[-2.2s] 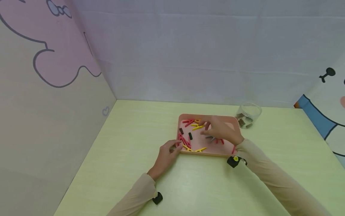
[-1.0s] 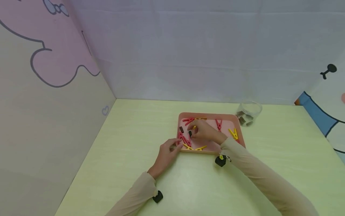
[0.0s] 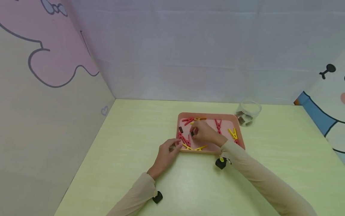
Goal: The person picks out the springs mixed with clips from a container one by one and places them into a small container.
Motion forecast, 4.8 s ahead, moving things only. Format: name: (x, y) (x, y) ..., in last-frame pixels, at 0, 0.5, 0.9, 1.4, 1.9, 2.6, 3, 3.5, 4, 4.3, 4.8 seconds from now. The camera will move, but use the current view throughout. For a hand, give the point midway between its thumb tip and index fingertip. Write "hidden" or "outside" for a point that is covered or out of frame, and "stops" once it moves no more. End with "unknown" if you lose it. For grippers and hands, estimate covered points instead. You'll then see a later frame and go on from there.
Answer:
small dark spring: (192, 134) (195, 133) (197, 133) (201, 132) (206, 130) (213, 127) (216, 125) (221, 122) (231, 118) (236, 114) (245, 108)
right hand: (190, 135) (193, 135) (195, 134) (199, 134) (204, 131) (211, 128) (214, 127) (219, 123) (229, 119) (235, 115) (243, 109)

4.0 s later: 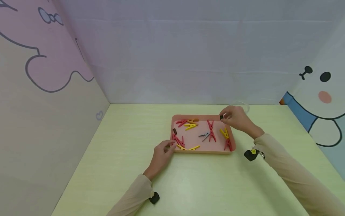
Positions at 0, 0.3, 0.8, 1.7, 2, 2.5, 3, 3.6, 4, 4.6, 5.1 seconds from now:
small dark spring: (222, 117) (226, 113) (234, 107) hidden hidden hidden hidden hidden hidden hidden hidden
right hand: (220, 119) (225, 115) (232, 109) (236, 108) (230, 110) (220, 114) (209, 116) (198, 122) (191, 124) (184, 126) (179, 127)

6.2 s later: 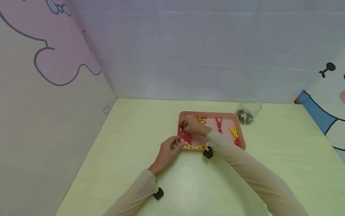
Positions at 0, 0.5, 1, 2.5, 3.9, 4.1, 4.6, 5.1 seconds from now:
small dark spring: (182, 127) (185, 126) (188, 126) (200, 124) (215, 121) (218, 119) (227, 113) (238, 107)
right hand: (180, 128) (184, 128) (186, 128) (198, 125) (213, 121) (217, 119) (226, 115) (237, 109)

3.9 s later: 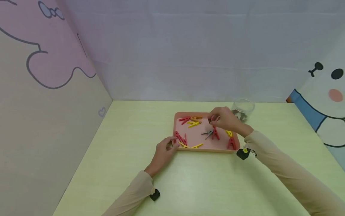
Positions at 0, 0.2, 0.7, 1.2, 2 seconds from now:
small dark spring: (210, 121) (212, 119) (221, 113) (232, 107) (242, 104)
right hand: (208, 121) (211, 119) (220, 115) (230, 108) (241, 106)

